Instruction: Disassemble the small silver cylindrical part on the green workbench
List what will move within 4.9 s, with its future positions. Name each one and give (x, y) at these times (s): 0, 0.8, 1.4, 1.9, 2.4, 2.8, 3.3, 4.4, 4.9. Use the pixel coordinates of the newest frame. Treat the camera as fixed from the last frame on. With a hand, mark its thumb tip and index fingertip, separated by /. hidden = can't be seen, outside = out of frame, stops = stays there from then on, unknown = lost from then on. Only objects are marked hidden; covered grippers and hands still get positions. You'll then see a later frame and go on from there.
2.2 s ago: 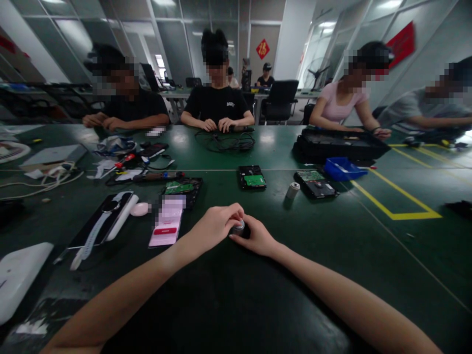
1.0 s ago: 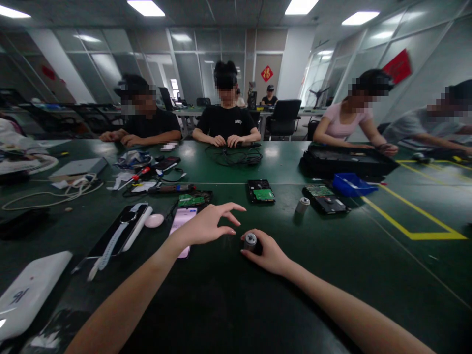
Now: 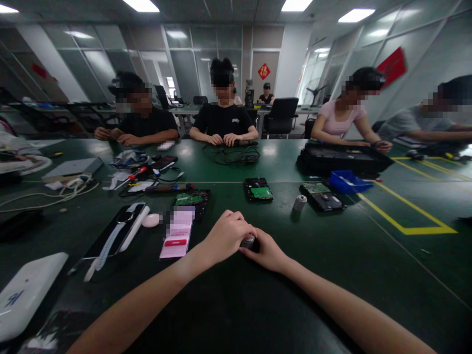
left hand: (247, 232)/(254, 237) (234, 227)/(243, 221) (249, 235)/(258, 230) (248, 234)/(255, 234) (248, 235)/(255, 234) (255, 239)/(251, 229) (248, 242)/(246, 226) (252, 245)/(254, 219) (252, 243)/(256, 219)

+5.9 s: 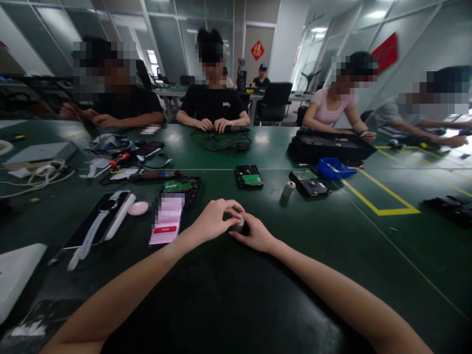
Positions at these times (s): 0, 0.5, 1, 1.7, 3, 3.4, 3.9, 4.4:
left hand: (241, 221)/(245, 214) (226, 220)/(230, 216) (224, 217)/(224, 217) (239, 218)/(242, 219) (239, 222)/(251, 217) (240, 218)/(246, 213) (242, 222)/(250, 218) (239, 219)/(251, 217)

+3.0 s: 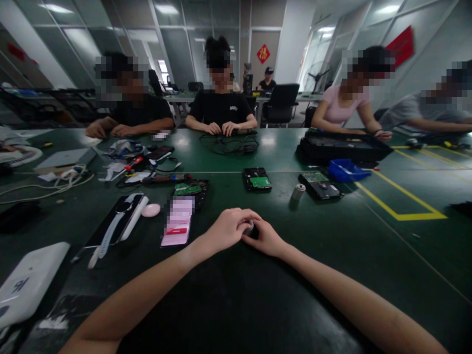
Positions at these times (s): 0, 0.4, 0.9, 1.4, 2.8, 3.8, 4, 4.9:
left hand: (249, 225)/(261, 220) (249, 221)/(256, 216) (252, 225)/(260, 221) (249, 222)/(261, 221) (249, 221)/(261, 210) (237, 209)/(245, 200) (232, 216)/(243, 209) (239, 210)/(244, 210)

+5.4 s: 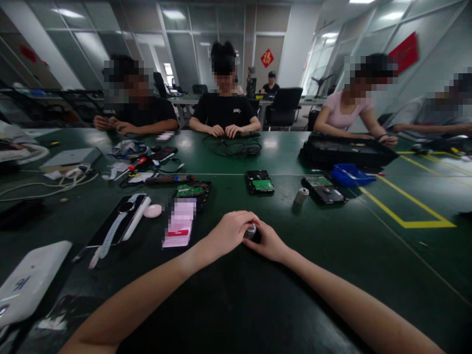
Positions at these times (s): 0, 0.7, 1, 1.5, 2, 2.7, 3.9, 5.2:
left hand: (250, 223)/(260, 225) (250, 224)/(264, 218) (249, 225)/(266, 216) (245, 230)/(254, 210) (247, 223)/(259, 216) (252, 225)/(251, 227) (246, 217)/(246, 217) (250, 225)/(254, 227)

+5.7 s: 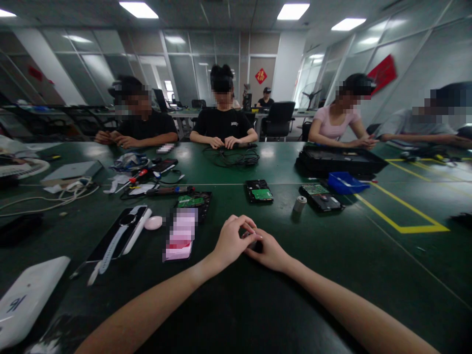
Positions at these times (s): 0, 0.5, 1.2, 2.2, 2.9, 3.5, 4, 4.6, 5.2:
left hand: (260, 236)/(255, 228) (251, 223)/(248, 220) (245, 223)/(242, 222) (248, 232)/(248, 239) (255, 235)/(254, 230) (255, 234)/(263, 223) (244, 225)/(254, 207) (237, 227)/(242, 218) (252, 234)/(255, 234)

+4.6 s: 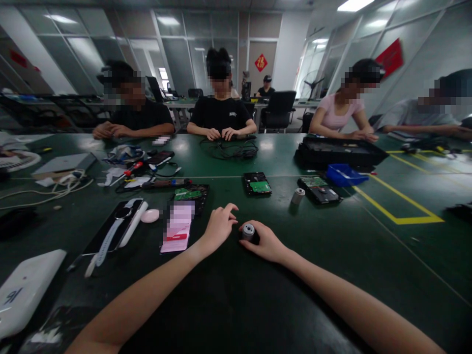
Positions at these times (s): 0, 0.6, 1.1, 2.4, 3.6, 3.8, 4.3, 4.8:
left hand: (234, 219)/(239, 211) (248, 226)/(252, 226) (251, 228)/(253, 220) (251, 227)/(256, 226) (240, 215)/(245, 217) (250, 226)/(253, 231) (249, 227)/(254, 232) (247, 226)/(250, 229)

